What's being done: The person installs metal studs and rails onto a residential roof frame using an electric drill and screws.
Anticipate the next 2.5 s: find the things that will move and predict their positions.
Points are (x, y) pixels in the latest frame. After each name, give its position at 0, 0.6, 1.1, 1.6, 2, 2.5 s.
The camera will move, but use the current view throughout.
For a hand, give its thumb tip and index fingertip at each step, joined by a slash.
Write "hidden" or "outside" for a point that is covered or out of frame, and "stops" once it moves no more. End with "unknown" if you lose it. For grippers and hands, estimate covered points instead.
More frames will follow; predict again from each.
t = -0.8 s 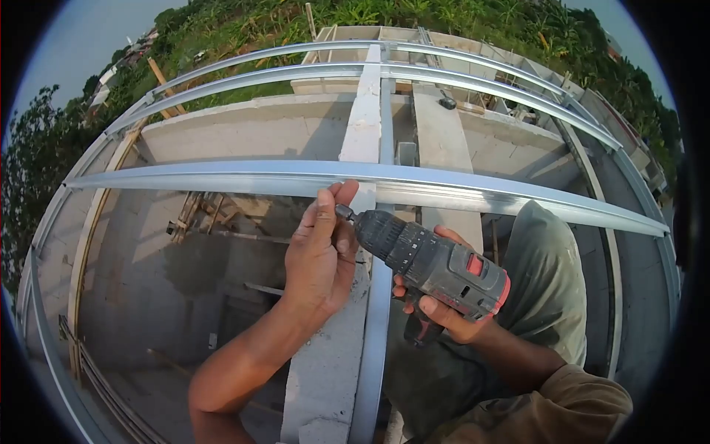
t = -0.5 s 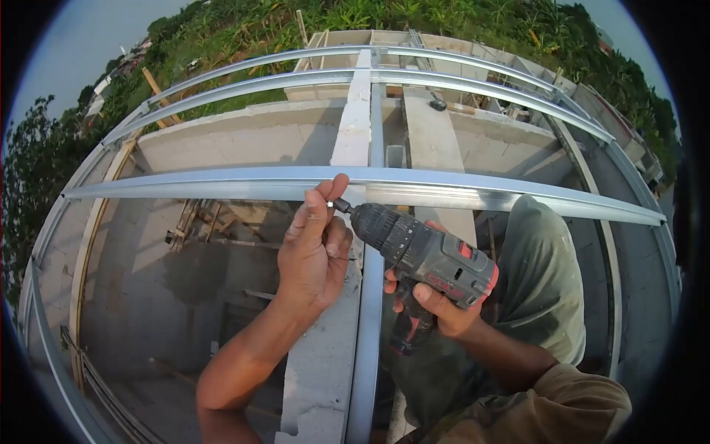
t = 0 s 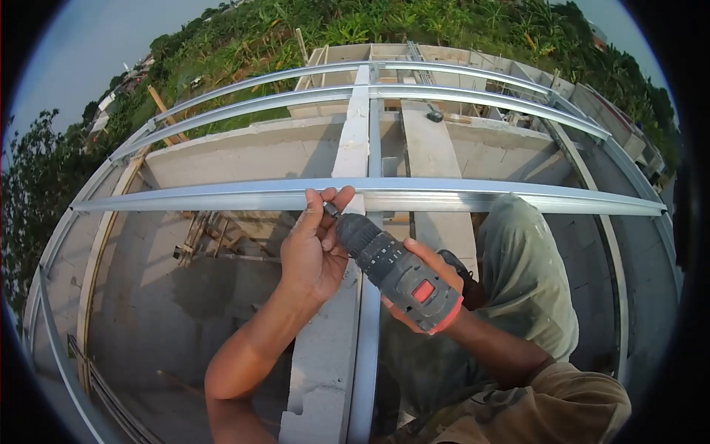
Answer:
gray and red cordless drill: (402, 275) (398, 278) (412, 289) (397, 252) (394, 250) (409, 246)
small metal screw: (324, 202) (336, 203) (387, 219) (387, 201) (390, 198) (403, 194)
left hand: (306, 190)/(331, 192) (325, 190)/(354, 198) (295, 186)/(291, 204) (343, 173)/(314, 174) (386, 154)/(364, 158) (396, 170)/(384, 174)
right hand: (390, 297)/(410, 238) (385, 311)/(393, 239) (404, 314)/(418, 257) (387, 281)/(405, 229) (384, 277)/(403, 228) (399, 271)/(419, 222)

